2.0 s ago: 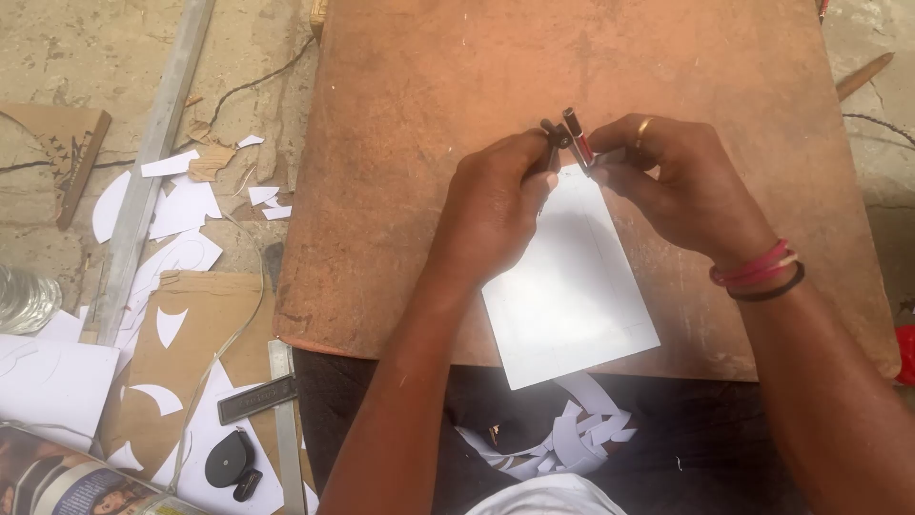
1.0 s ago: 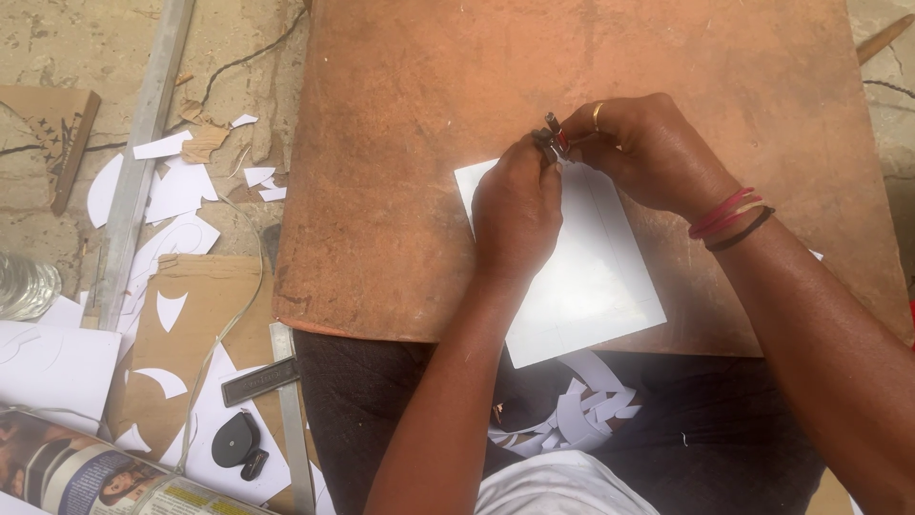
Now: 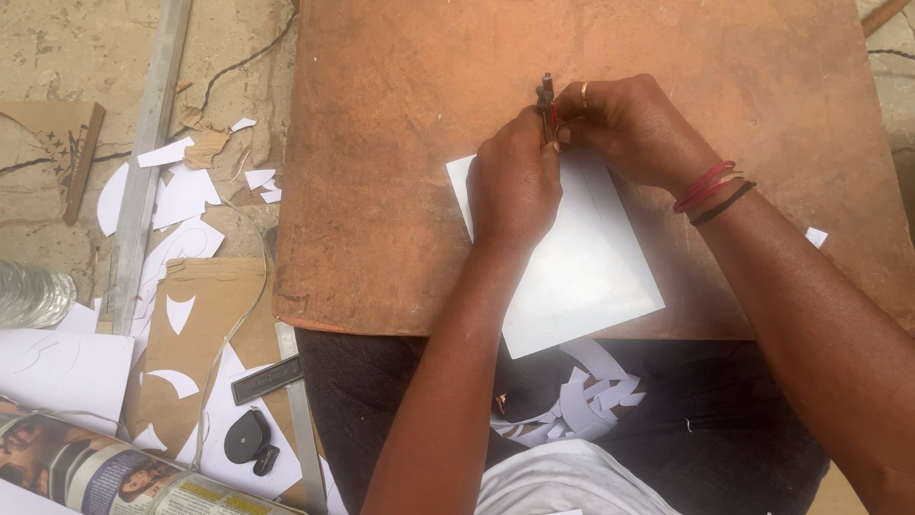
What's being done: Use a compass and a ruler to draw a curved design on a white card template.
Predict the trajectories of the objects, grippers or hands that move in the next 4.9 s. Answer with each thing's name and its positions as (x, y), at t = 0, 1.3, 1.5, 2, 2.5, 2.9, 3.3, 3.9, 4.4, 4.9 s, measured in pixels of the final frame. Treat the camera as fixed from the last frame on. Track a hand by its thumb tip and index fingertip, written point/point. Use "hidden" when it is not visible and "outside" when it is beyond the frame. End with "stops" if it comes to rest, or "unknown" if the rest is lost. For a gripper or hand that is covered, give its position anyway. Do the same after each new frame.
black-headed compass with red pencil: (549, 112) (603, 137) (606, 138) (591, 150) (614, 193) (638, 244) (642, 261) (830, 331) (866, 457) (875, 483)
left hand: (550, 141)/(548, 136) (581, 149)/(597, 141) (592, 158)/(601, 139) (589, 179)/(593, 179) (609, 213)/(617, 204) (595, 265)/(612, 253) (580, 212)/(615, 246) (519, 216)/(537, 222) unknown
right hand: (561, 131)/(549, 120) (594, 168)/(591, 146) (595, 168)/(591, 148) (610, 160)/(603, 153) (623, 224)/(609, 191) (656, 239)/(655, 230) (660, 259)/(647, 257) (873, 335)/(881, 301) (900, 459)/(899, 453) (797, 483)/(797, 465)

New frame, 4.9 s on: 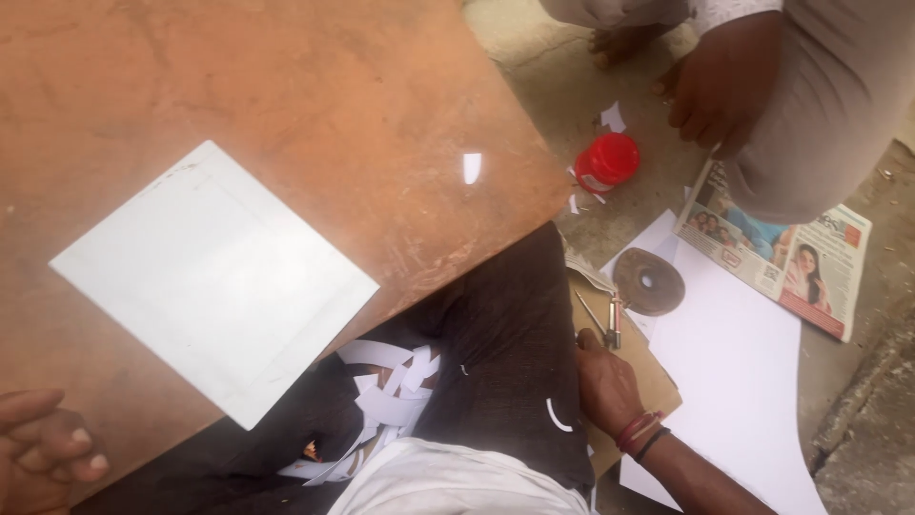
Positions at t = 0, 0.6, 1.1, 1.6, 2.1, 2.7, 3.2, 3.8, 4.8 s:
silver compass with short pencil: hidden (508, 353) (405, 437) (405, 437) (394, 440) (389, 452) (371, 428) (72, 232) (67, 206)
left hand: (6, 464)/(30, 427) (442, 420)/(441, 381) (396, 423)/(401, 398) (399, 424)/(400, 405) (386, 416)/(388, 402) (383, 426)/(387, 422) (359, 417)/(370, 392) (77, 249)/(80, 216) (81, 216)/(94, 212)
right hand: (567, 367)/(562, 354) (527, 384)/(522, 357) (441, 447)/(423, 463) (437, 441)/(418, 404) (430, 446)/(407, 384) (429, 461)/(407, 410) (410, 431)/(389, 381) (119, 239)/(80, 208) (141, 207)/(106, 186)

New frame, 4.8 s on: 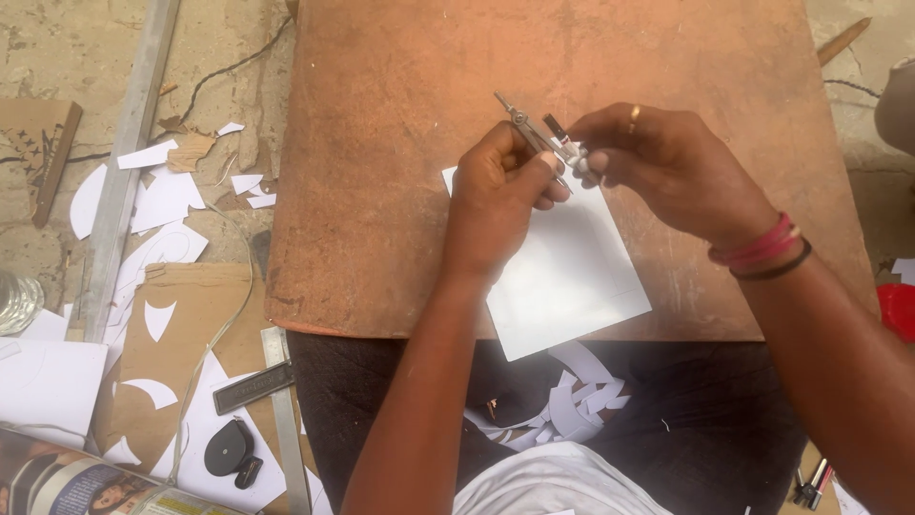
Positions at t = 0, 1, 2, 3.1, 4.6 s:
silver compass with short pencil: (545, 145) (667, 304) (676, 305) (675, 296) (633, 286)
left hand: (553, 156)/(558, 157) (646, 289)/(636, 283) (687, 308)/(680, 313) (685, 292)/(677, 299) (602, 265)/(614, 260)
right hand: (587, 167)/(571, 142) (680, 313)/(672, 303) (648, 338)/(643, 342) (656, 324)/(645, 322) (657, 266)/(641, 236)

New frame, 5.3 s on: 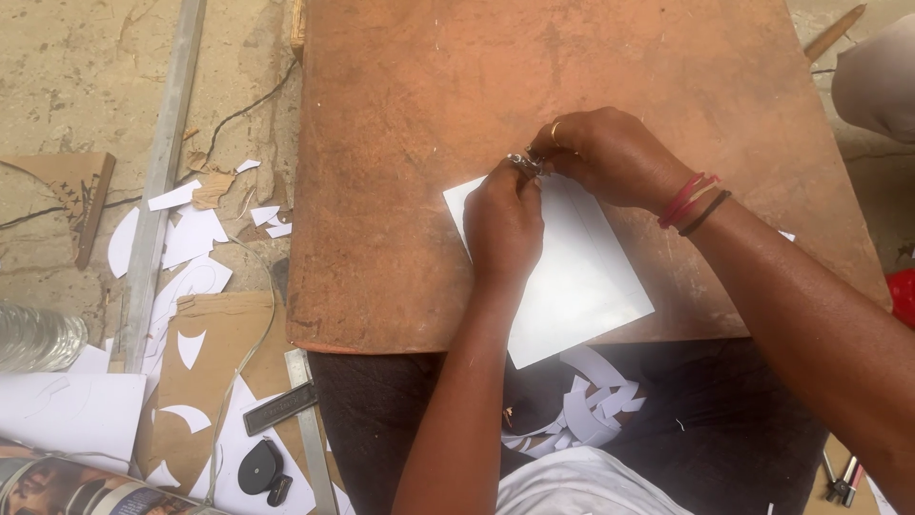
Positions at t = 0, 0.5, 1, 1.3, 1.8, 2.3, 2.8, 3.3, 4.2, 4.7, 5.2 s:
silver compass with short pencil: (526, 164) (523, 170) (523, 172) (523, 170) (535, 154) (564, 149) (576, 150) (559, 157) (538, 164) (563, 158) (575, 152)
left hand: (531, 175)/(537, 171) (531, 179)/(531, 186) (532, 183)/(533, 186) (533, 185)/(534, 188) (533, 176)/(537, 172) (541, 170)/(553, 165) (550, 171)/(555, 169) (543, 179)/(550, 179) (535, 182)/(538, 187) (541, 170)/(546, 173) (558, 171)/(555, 176)
right hand: (547, 161)/(538, 153) (539, 161)/(535, 158) (537, 166)/(537, 164) (537, 166)/(538, 163) (559, 176)/(551, 161) (562, 191)/(561, 178) (565, 192)/(564, 179) (574, 176)/(567, 163) (555, 172)/(547, 162) (572, 185)/(570, 171) (567, 195)/(572, 188)

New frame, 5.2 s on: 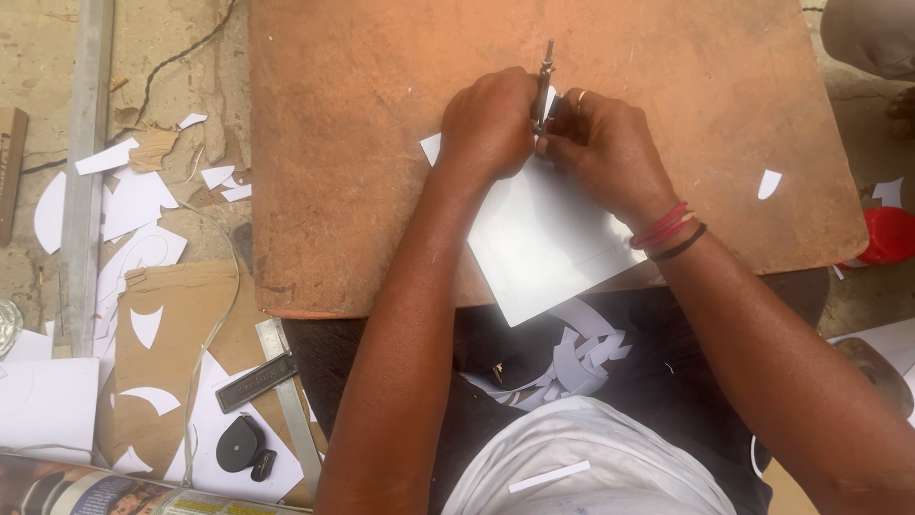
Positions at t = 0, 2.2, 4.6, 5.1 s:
silver compass with short pencil: (545, 97) (696, 131) stops
left hand: (532, 116)/(529, 122) (223, 301)/(191, 273) (317, 464)/(314, 454) (330, 493)/(323, 463)
right hand: (544, 143)/(549, 136) (710, 354)/(711, 325) unknown

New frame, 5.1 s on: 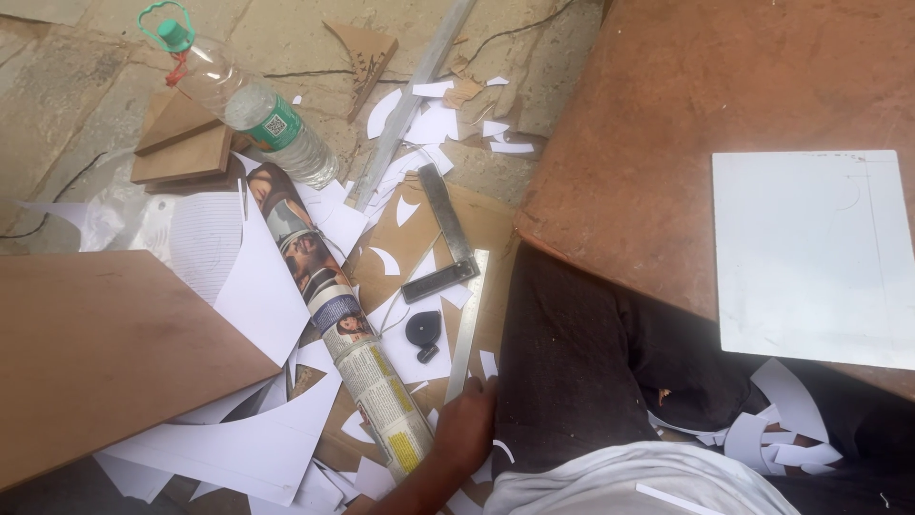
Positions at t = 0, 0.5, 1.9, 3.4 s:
white rectangular card: (816, 257) (816, 257) (799, 293) (830, 288)
metal try square with black handle: (450, 240) (450, 240) (459, 197) (821, 319)
left hand: (485, 406)/(491, 381) (686, 475)/(681, 453) (478, 243)/(463, 226) (730, 389)/(799, 352)

